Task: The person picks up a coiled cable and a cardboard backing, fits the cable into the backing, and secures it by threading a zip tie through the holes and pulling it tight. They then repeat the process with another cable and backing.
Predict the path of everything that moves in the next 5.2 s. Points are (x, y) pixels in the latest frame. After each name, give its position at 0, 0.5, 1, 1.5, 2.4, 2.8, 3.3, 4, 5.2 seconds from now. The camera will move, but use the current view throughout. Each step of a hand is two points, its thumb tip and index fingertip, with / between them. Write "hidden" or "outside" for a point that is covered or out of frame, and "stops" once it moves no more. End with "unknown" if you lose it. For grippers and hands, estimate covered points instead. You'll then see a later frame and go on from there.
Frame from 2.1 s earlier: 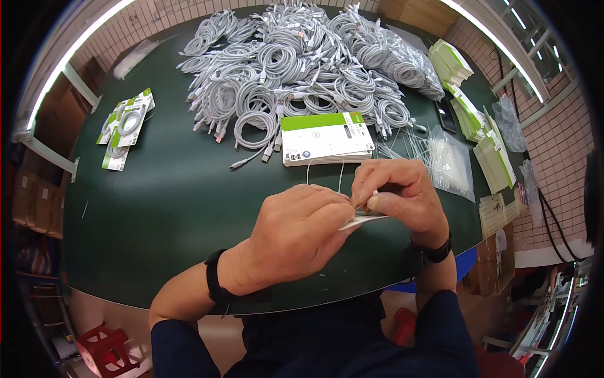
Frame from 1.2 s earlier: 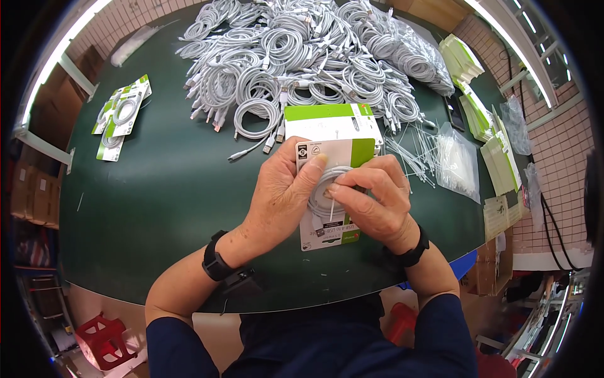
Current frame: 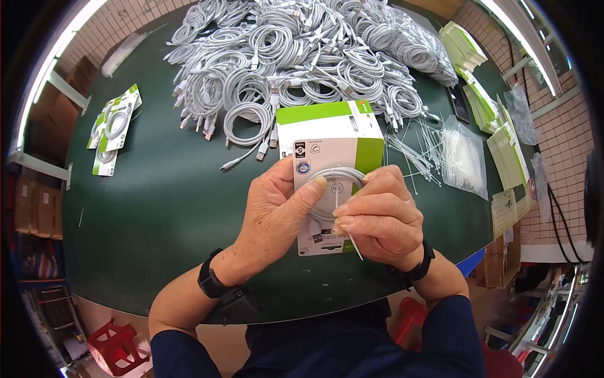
green and white cardboard backing: (333, 196) (333, 196) (334, 202) (333, 201) (336, 200) (335, 200) (333, 201) (349, 210) (326, 209)
coiled white cable: (336, 194) (335, 194) (336, 201) (336, 201) (337, 201) (335, 200) (335, 200) (352, 213) (325, 210)
white zip tie: (343, 230) (347, 226) (358, 180) (358, 166) (351, 198) (349, 190) (346, 191) (357, 191) (329, 161)
left hand: (320, 179)/(329, 160) (319, 180)/(327, 159) (328, 190)/(336, 166) (327, 189)/(334, 166) (328, 191)/(335, 165) (330, 192)/(336, 166) (327, 192)/(331, 166) (340, 201)/(346, 175) (335, 195)/(327, 168)
right hand: (334, 223)/(345, 226) (336, 226)/(347, 225) (350, 190)/(363, 187) (352, 181)/(353, 174) (354, 195)/(361, 198) (353, 184)/(353, 177) (354, 182)/(352, 178) (358, 170)/(349, 174) (394, 130)/(393, 136)

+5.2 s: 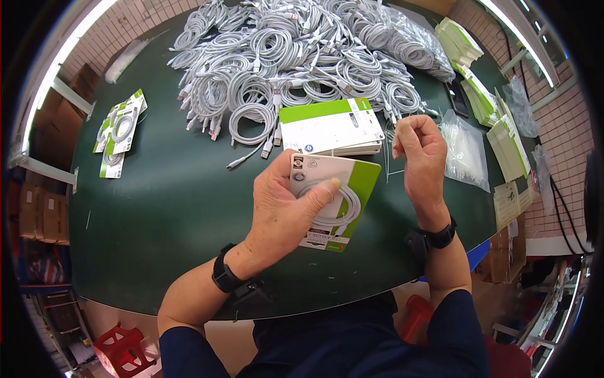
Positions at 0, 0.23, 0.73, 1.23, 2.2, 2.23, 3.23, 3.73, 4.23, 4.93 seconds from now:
green and white cardboard backing: (330, 201) (315, 186) (337, 175) (336, 173) (339, 169) (341, 167) (342, 185) (132, 109) (128, 122) (128, 122)
coiled white cable: (329, 202) (316, 182) (337, 170) (336, 167) (340, 160) (342, 158) (345, 178) (125, 119) stops
white zip tie: (332, 155) (333, 152) (334, 147) (333, 146) (342, 138) (346, 137) hidden hidden hidden hidden
coiled white cable: (252, 124) (252, 124) (252, 124) (252, 124) (252, 124) (252, 124) (252, 124) (252, 124) (253, 123) (294, 134)
left hand: (339, 187)/(330, 162) (315, 159)/(305, 140) (323, 167)/(296, 123) (320, 169)/(311, 138) (332, 190)/(341, 175) (331, 188)/(338, 169) (326, 175)/(326, 163) (138, 140)/(144, 134) (266, 150)/(260, 130) (291, 165)/(292, 147)
right hand: (394, 124)/(393, 130) (349, 169)/(340, 154) (359, 158)/(343, 153) (356, 156)/(343, 158) (356, 156)/(347, 148) (358, 155)/(350, 147) (358, 168)/(355, 147) (342, 163)/(332, 154) (335, 175)/(327, 172) (340, 164)/(325, 162)

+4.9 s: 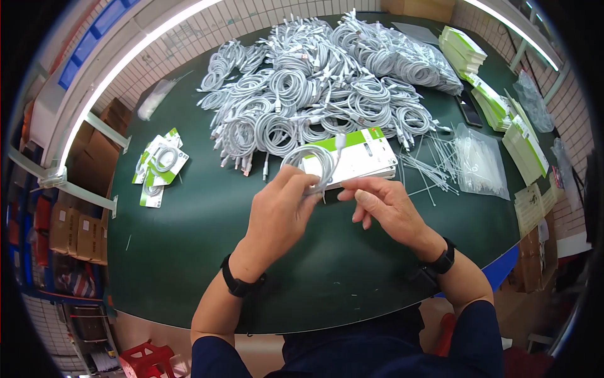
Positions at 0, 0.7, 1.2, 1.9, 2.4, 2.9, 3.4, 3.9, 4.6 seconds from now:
coiled white cable: (309, 169) (355, 182) (347, 182) (321, 212) (329, 231) (329, 212) (348, 177) (349, 176) (348, 185)
left hand: (312, 195)/(311, 179) (340, 216)/(344, 205) (313, 172)/(334, 167) (298, 184)/(322, 182) (328, 228)/(329, 213) (330, 215)/(324, 181) (370, 221)/(368, 170) (360, 211)/(367, 199) (352, 211)/(362, 205)
right hand: (355, 192)/(343, 191) (373, 173)/(352, 175) (372, 176)/(352, 166) (349, 194)/(329, 204) (337, 234)/(344, 245) (339, 219)/(340, 231) (364, 181)/(354, 196) (374, 172)/(362, 155) (353, 210)/(345, 181)

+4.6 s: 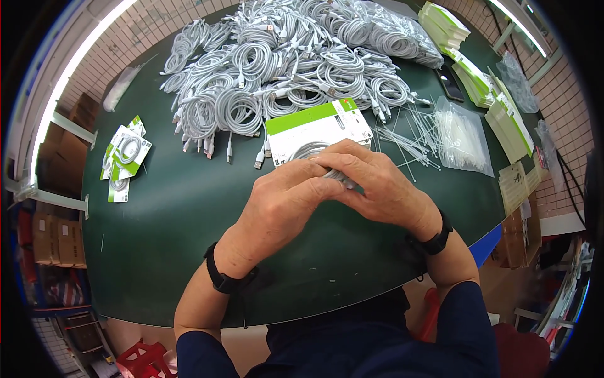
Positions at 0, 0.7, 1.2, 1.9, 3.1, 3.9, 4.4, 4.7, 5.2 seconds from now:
coiled white cable: (318, 163) (332, 181) (335, 160) (367, 116) (333, 140) (312, 176) (316, 164) (310, 168) (311, 177)
green and white cardboard backing: (317, 129) (317, 129) (317, 129) (329, 131) (317, 138) (302, 193) (307, 174) (305, 177) (306, 186)
left hand: (326, 191)/(336, 185) (330, 206)/(338, 201) (321, 199)/(327, 196) (318, 159)/(312, 114) (314, 189)/(316, 181) (304, 210)/(317, 201) (315, 191)/(325, 183) (310, 173)/(313, 166) (303, 173)/(304, 165)
right hand: (326, 190)/(315, 159) (341, 215)/(334, 184) (347, 196)/(352, 179) (367, 146)/(375, 133) (334, 170)/(343, 157) (327, 210)/(332, 196) (327, 201)/(327, 185) (322, 205)/(319, 189) (325, 211)/(316, 194)

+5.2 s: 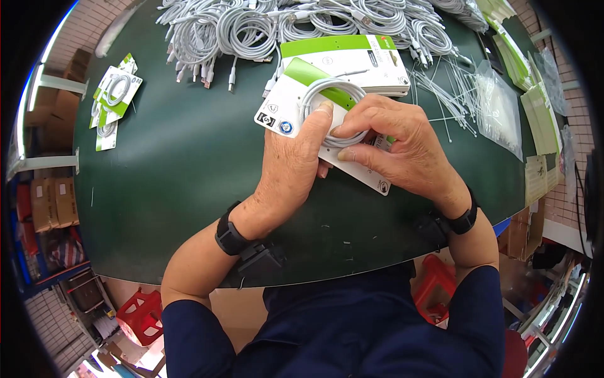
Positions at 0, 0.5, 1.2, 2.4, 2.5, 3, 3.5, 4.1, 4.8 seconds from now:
coiled white cable: (335, 112) (336, 115) (334, 118) (280, 96) (288, 94) (248, 91) (232, 104) (381, 212) (404, 221)
green and white cardboard backing: (327, 124) (327, 129) (326, 128) (298, 101) (306, 101) (277, 98) (262, 104) (368, 199) (372, 210)
white zip tie: hidden hidden hidden hidden hidden hidden hidden (420, 113) (389, 86)
left hand: (325, 107)/(326, 98) (332, 108)/(335, 107) (325, 114)/(329, 106) (272, 94)/(266, 80) (274, 93)/(267, 80) (248, 99)/(242, 78) (237, 111)/(228, 89) (344, 204)/(356, 181) (346, 206)/(362, 192)
right hand: (348, 156)/(340, 134) (355, 155)/(344, 134) (347, 160)/(339, 136) (427, 96)/(432, 96) (430, 96)/(435, 97) (407, 73)/(405, 72) (421, 32)/(422, 31) (418, 87)/(400, 74) (394, 108)/(389, 107)

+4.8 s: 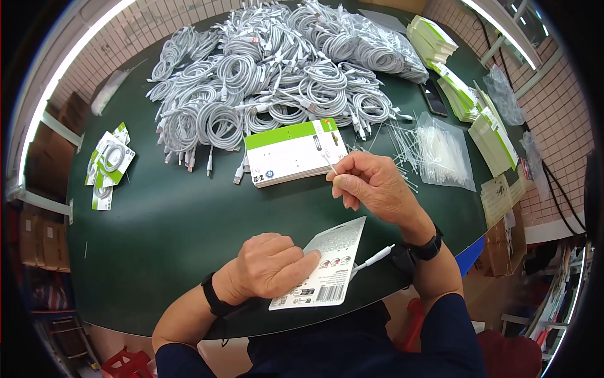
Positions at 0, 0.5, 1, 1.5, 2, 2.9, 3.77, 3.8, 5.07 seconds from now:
coiled white cable: (354, 271) hidden hidden hidden hidden (304, 150) (307, 154) (306, 155) (305, 159)
green and white cardboard backing: (321, 266) (332, 288) (338, 302) (338, 307) (330, 278) (307, 145) (303, 148) (302, 148) (304, 153)
white zip tie: (330, 164) (349, 189) (354, 243) (338, 265) (331, 230) (311, 199) (306, 211) (306, 211) (304, 227)
left hand: (305, 266)/(314, 253) (310, 284)/(323, 269) (316, 300)/(332, 285) (316, 294)/(329, 279) (316, 270)/(325, 254) (295, 151)/(284, 136) (301, 159)/(292, 140) (301, 159)/(292, 139) (298, 159)/(284, 135)
right hand: (335, 182)/(332, 182) (337, 202)/(336, 194) (331, 259)/(339, 246) (332, 272)/(332, 262) (333, 222)/(325, 205) (317, 199)/(314, 195) (316, 207)/(309, 198) (314, 206)/(308, 199) (303, 226)/(304, 226)

